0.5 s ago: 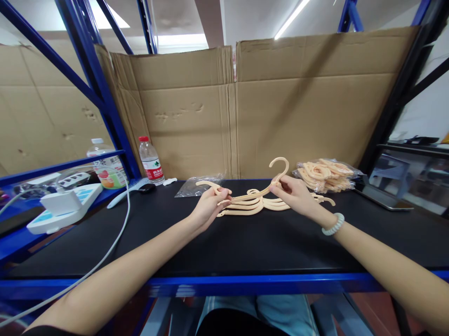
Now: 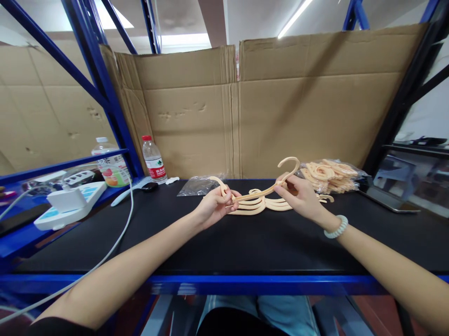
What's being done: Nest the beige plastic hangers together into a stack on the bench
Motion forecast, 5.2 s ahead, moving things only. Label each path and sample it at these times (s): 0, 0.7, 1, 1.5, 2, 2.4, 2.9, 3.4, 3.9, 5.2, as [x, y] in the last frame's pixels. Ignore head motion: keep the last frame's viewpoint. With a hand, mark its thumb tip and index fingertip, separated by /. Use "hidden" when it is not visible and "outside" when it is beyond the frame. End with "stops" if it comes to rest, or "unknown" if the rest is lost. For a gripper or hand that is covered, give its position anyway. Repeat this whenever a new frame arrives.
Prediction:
beige plastic hanger: [279, 184] [276, 189] [275, 193] [279, 189] [277, 194] [279, 192] [279, 192] [281, 185] [278, 185] [268, 205]
left hand: [236, 194]/[230, 196] [233, 199]/[225, 196] [243, 218]/[237, 208] [237, 196]/[229, 198] [237, 198]/[226, 197] [237, 199]/[229, 200] [238, 201]/[227, 199] [235, 194]/[224, 195] [257, 243]/[256, 246] [260, 244]/[254, 215]
right hand: [275, 187]/[276, 188] [273, 192]/[274, 194] [273, 195]/[272, 194] [277, 191]/[277, 193] [277, 195]/[278, 196] [278, 193]/[278, 195] [279, 194]/[279, 195] [276, 190]/[278, 187] [275, 183]/[278, 183] [264, 199]/[270, 199]

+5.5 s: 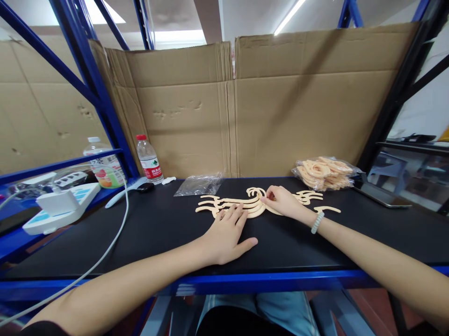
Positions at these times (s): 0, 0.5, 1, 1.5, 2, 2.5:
beige plastic hanger: [265, 203] [264, 206] [264, 205] [260, 201] [254, 194] [255, 195]
stack of beige plastic hangers: [255, 200] [255, 200] [254, 200] [253, 197] [249, 192] [250, 191]
left hand: [257, 240]/[251, 214] [258, 240]/[250, 214] [255, 232]/[246, 208] [250, 220]/[241, 199] unknown
right hand: [261, 198]/[268, 200] [263, 199]/[268, 200] [262, 198]/[265, 191] [257, 200]/[262, 191] [251, 192]/[257, 190] [253, 191]/[256, 189]

